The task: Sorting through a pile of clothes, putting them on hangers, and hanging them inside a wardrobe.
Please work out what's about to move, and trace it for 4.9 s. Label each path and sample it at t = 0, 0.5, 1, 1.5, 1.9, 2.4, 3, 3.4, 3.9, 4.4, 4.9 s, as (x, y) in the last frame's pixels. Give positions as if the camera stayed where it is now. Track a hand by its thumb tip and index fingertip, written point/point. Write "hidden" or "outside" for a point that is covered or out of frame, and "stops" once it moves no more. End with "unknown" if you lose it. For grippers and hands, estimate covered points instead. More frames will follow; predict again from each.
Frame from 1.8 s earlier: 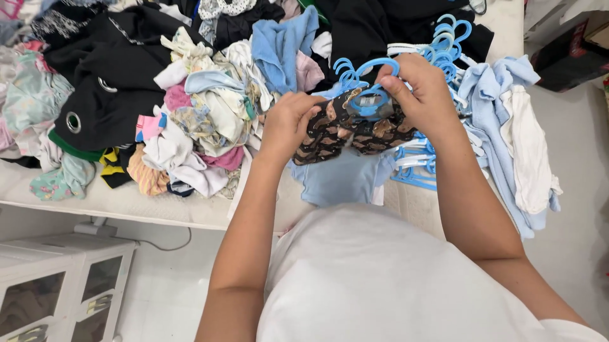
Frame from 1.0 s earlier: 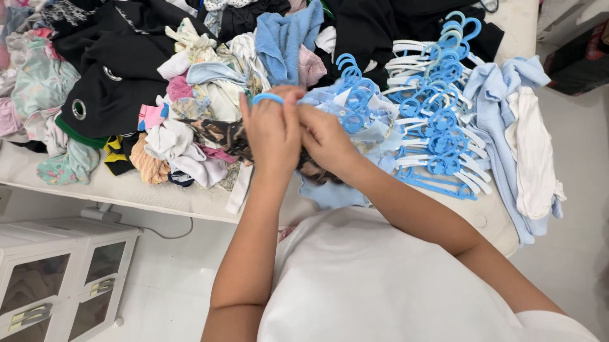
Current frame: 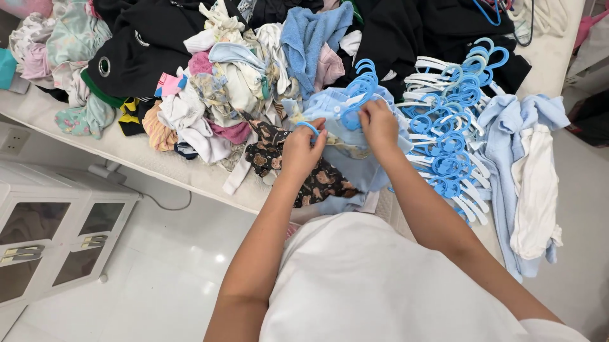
black bear-print garment on hanger: (309, 179) (302, 179) (248, 147) (289, 205) (289, 205) (306, 178) (313, 176) (307, 196) (286, 202) (288, 196) (314, 181)
pale blue garment on hanger: (354, 169) (331, 124) (316, 166) (301, 208) (297, 205) (324, 165) (350, 172) (317, 191) (293, 203) (295, 194) (332, 181)
blue buttoned shorts on hanger: (333, 106) (333, 106) (333, 106) (342, 141) (347, 142) (334, 120) (315, 110) (305, 160) (293, 173) (291, 162) (318, 151)
white buttoned shirt on hanger: hidden (355, 209) (355, 209) (355, 209) (355, 209) (355, 209) (355, 209) (355, 209) (347, 156) (358, 79) (327, 146)
left hand: (325, 132)/(324, 119) (289, 130)/(290, 110) (305, 122)/(302, 114) (289, 137)/(276, 110) (279, 136)/(282, 117) (295, 107)/(272, 77) (326, 125)/(321, 104) (282, 126)/(277, 110) (266, 133)/(249, 104) (261, 125)/(242, 97) (307, 104)/(295, 83)
right hand: (360, 112)/(364, 111) (380, 82)/(380, 82) (306, 139)/(306, 127) (368, 118)/(376, 114) (363, 121)/(366, 116) (365, 106)/(364, 96) (340, 116)/(341, 107) (348, 104)/(341, 103) (381, 114)/(382, 100) (427, 19)/outside (312, 130)/(302, 104)

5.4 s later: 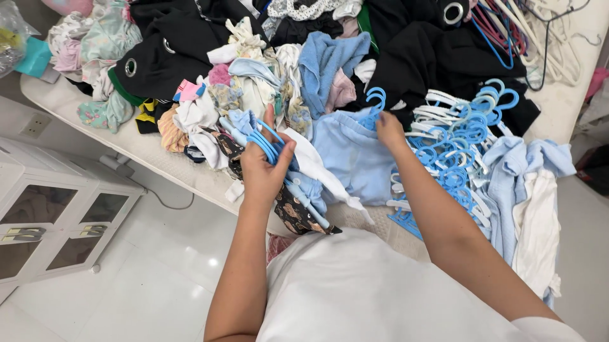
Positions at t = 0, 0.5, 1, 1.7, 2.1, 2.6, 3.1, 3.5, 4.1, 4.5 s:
black bear-print garment on hanger: (290, 209) (287, 209) (281, 220) (283, 217) (286, 218) (290, 214) (285, 215) (286, 218) (291, 209) (301, 203)
pale blue garment on hanger: (304, 199) (297, 206) (292, 214) (295, 214) (297, 213) (302, 213) (299, 212) (299, 213) (304, 205) (315, 195)
blue buttoned shorts on hanger: (309, 188) (304, 194) (299, 204) (302, 202) (304, 202) (310, 203) (307, 202) (307, 203) (313, 196) (324, 183)
white buttoned shirt on hanger: (319, 171) (313, 174) (308, 184) (307, 183) (310, 185) (319, 193) (313, 192) (314, 195) (323, 187) (336, 171)
plain blue shorts on hanger: (354, 157) (355, 159) (361, 158) (366, 153) (373, 149) (384, 138) (387, 153) (378, 175) (366, 166) (284, 116)
left hand: (291, 144)/(269, 106) (282, 147)/(261, 109) (273, 155)/(250, 120) (277, 152)/(256, 119) (283, 153)/(267, 118) (293, 151)/(281, 120) (291, 150)/(282, 121) (294, 153)/(284, 123) (300, 145)/(299, 123) (320, 138)/(316, 122)
right hand: (377, 119)/(380, 112) (376, 134)/(382, 130) (382, 132)/(384, 137) (406, 127)/(403, 128) (412, 125)/(406, 128) (411, 113)/(405, 119) (414, 130)/(404, 126) (398, 149)/(401, 148) (374, 149)/(375, 151) (319, 145)/(317, 138)

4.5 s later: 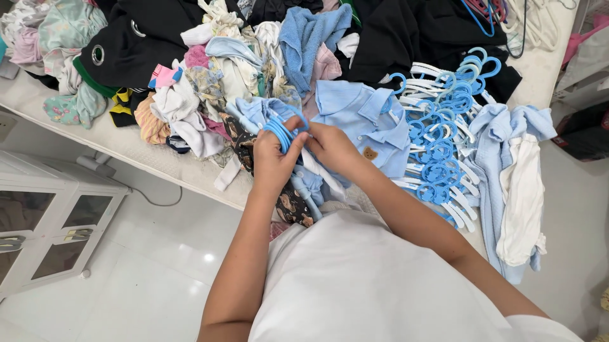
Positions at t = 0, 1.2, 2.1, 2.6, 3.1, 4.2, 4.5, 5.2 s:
black bear-print garment on hanger: (290, 204) (297, 181) (193, 278) outside outside outside outside outside
pale blue garment on hanger: (304, 195) (307, 174) (207, 266) outside outside outside outside outside
blue buttoned shorts on hanger: (312, 182) (314, 165) (213, 252) outside outside outside outside outside
white buttoned shirt on hanger: (324, 174) (324, 160) (220, 242) outside outside outside outside outside
plain blue shorts on hanger: (266, 114) (326, 138) (218, 225) (37, 331) outside outside outside outside
blue collared shirt on hanger: (366, 128) (372, 102) (181, 254) outside outside outside outside outside
left hand: (306, 135)/(300, 119) (306, 118)/(288, 83) (165, 211)/(159, 208) outside outside outside outside outside
right hand: (305, 141)/(303, 134) (393, 97)/(388, 80) (282, 138)/(251, 121) (88, 212)/(48, 207) outside outside outside outside

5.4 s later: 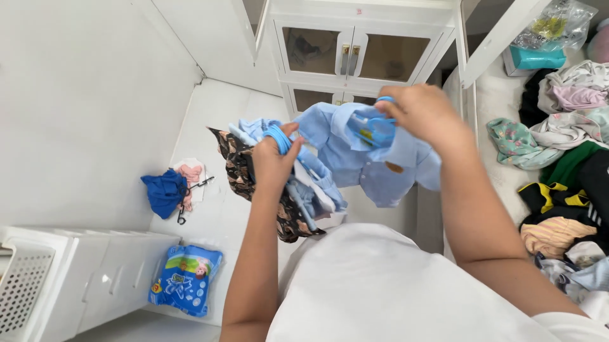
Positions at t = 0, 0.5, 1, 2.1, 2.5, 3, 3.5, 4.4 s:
black bear-print garment on hanger: (245, 176) (313, 186) (323, 189) (384, 30) (382, 1) outside outside outside
pale blue garment on hanger: (299, 199) (330, 187) (350, 182) outside outside outside outside outside
blue buttoned shorts on hanger: (306, 193) (339, 183) (358, 171) outside outside outside outside outside
white buttoned shirt on hanger: (314, 188) (349, 180) (379, 185) (460, 17) outside outside outside outside
plain blue shorts on hanger: (324, 179) (363, 178) (399, 171) outside outside outside outside outside
blue collared shirt on hanger: (371, 152) (374, 183) (418, 184) outside outside outside outside outside
left hand: (302, 139)/(296, 125) (340, 130)/(333, 130) (368, 105)/(357, 66) outside outside outside outside outside
right hand: (379, 104)/(386, 106) (323, 106)/(346, 113) (375, 104)/(372, 91) outside outside outside outside outside

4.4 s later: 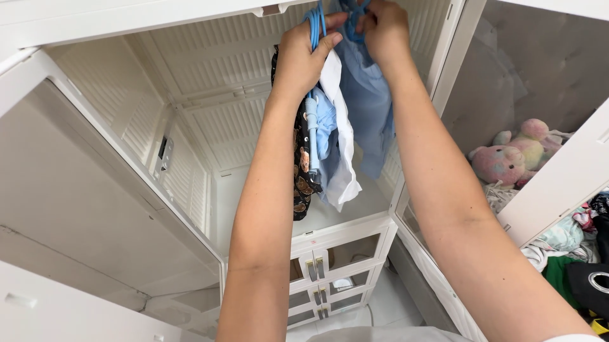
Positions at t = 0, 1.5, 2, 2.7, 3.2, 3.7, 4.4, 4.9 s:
black bear-print garment on hanger: (302, 166) (310, 160) (308, 150) (314, 141) (320, 137) (325, 128) (310, 119) (317, 116)
pale blue garment on hanger: (312, 133) (323, 127) (325, 122) (329, 107) (346, 109) (357, 129) (335, 102) (336, 102)
blue buttoned shorts on hanger: (325, 123) (336, 112) (335, 107) (347, 93) (362, 129) stops
white buttoned shirt on hanger: (341, 133) (366, 112) (400, 80) stops
plain blue shorts on hanger: (369, 105) (416, 65) stops
left hand: (340, 35)/(343, 15) (321, 14)/outside (321, 2)/outside (321, 9)/outside (335, 11)/outside (334, 23)/(338, 15) outside outside
right hand: (371, 15)/(360, 7) (358, 40)/(359, 9) (307, 67)/(305, 62) (339, 19)/(347, 24) (326, 52)/(329, 38) (328, 50)/(330, 42) (341, 24)/(335, 28) (341, 32)/(343, 2)

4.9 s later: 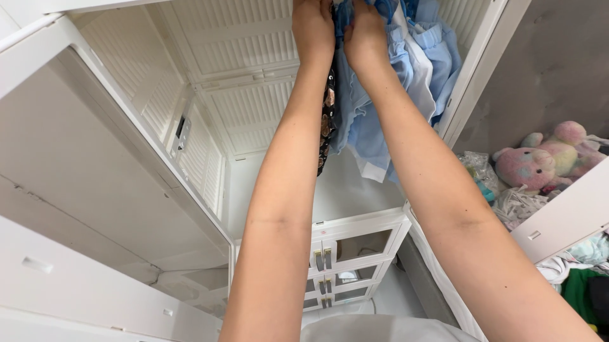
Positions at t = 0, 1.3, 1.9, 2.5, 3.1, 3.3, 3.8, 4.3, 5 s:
black bear-print garment on hanger: (327, 114) (338, 89) (338, 89) hidden hidden hidden hidden hidden hidden
pale blue garment on hanger: (346, 100) (376, 66) hidden hidden hidden hidden hidden hidden hidden
left hand: outside (387, 127)/(354, 100) (496, 341)/(504, 289) unknown
right hand: (351, 27)/outside (398, 159)/(408, 119) outside unknown

